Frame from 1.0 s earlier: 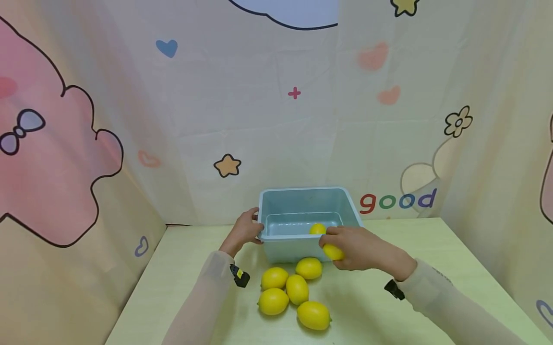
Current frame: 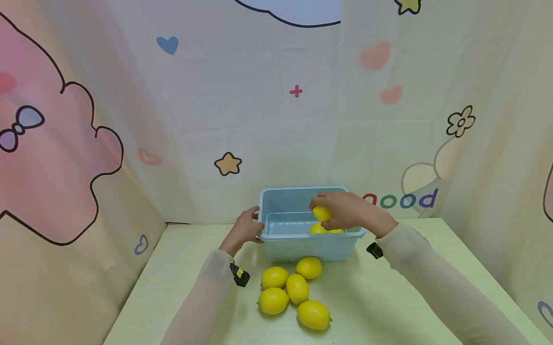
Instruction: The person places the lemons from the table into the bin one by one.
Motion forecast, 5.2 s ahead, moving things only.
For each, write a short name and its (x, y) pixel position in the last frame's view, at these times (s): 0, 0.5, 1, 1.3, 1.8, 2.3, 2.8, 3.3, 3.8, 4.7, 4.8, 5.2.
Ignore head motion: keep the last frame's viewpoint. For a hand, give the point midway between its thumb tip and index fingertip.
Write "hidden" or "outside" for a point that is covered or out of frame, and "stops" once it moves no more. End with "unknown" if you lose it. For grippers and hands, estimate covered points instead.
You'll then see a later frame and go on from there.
yellow lemon: (322, 213) (317, 201) (309, 196) (308, 193) (306, 190) (299, 194) (296, 198) (294, 203) (299, 204) (282, 233) stops
right hand: (318, 216) (314, 205) (307, 201) (306, 197) (304, 195) (299, 197) (295, 202) (294, 207) (298, 206) (296, 202) stops

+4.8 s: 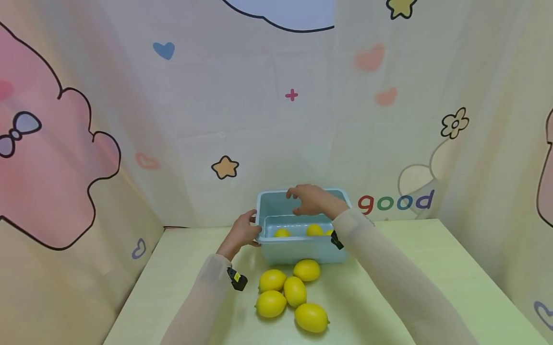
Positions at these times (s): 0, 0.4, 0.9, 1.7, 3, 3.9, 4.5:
right hand: (292, 204) (291, 205) (293, 212) (298, 228) (299, 262) (304, 276) (301, 277)

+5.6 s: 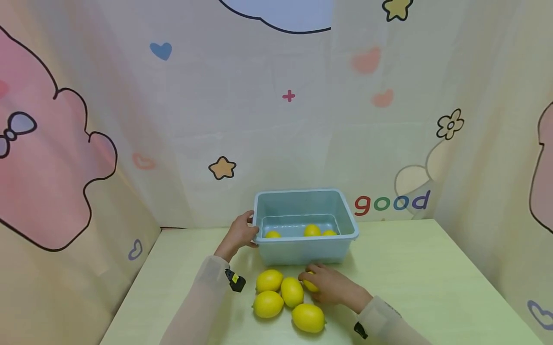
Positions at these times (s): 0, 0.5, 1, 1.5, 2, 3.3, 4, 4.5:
yellow lemon: (312, 283) (314, 283) (315, 284) (315, 281) (312, 279) (308, 254) (309, 228) (310, 215)
right hand: (307, 280) (308, 279) (311, 281) (310, 278) (306, 275) (303, 252) (303, 228) (304, 216)

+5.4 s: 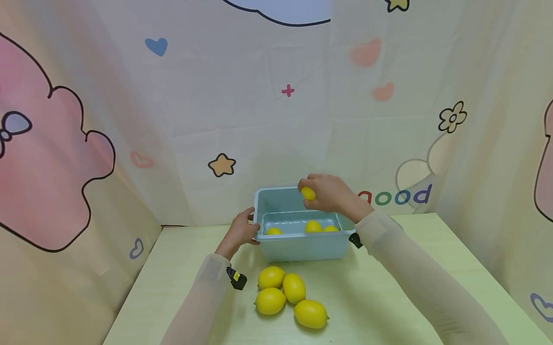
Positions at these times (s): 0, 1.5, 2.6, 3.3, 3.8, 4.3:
yellow lemon: (308, 194) (313, 188) (325, 225) stops
right hand: (304, 196) (310, 193) (308, 195) (308, 199) (307, 207) (308, 223)

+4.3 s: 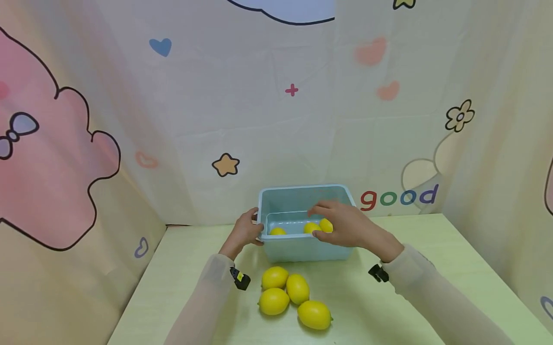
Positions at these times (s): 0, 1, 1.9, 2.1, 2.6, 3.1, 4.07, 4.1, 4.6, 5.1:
yellow lemon: (314, 315) (314, 315) (314, 315) (314, 315) (313, 318) (315, 324) (319, 306) (319, 304) (324, 281) (326, 262)
right hand: (311, 223) (308, 268) (299, 307) (300, 309) (305, 316) (307, 326) (313, 301) (313, 300) (318, 277) (318, 260)

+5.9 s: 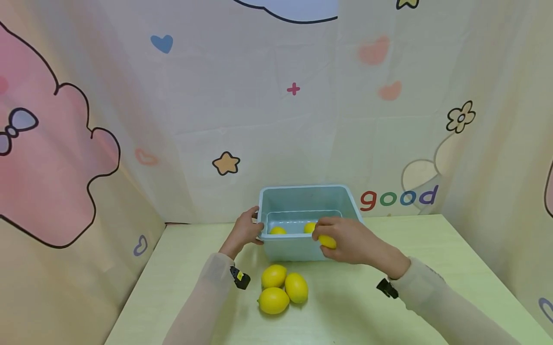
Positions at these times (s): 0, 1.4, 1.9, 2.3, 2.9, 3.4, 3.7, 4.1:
yellow lemon: (327, 241) (320, 201) (314, 193) (310, 190) (303, 195) (301, 199) (300, 204) (299, 207)
right hand: (319, 241) (312, 204) (307, 196) (303, 194) (299, 200) (297, 202) stops

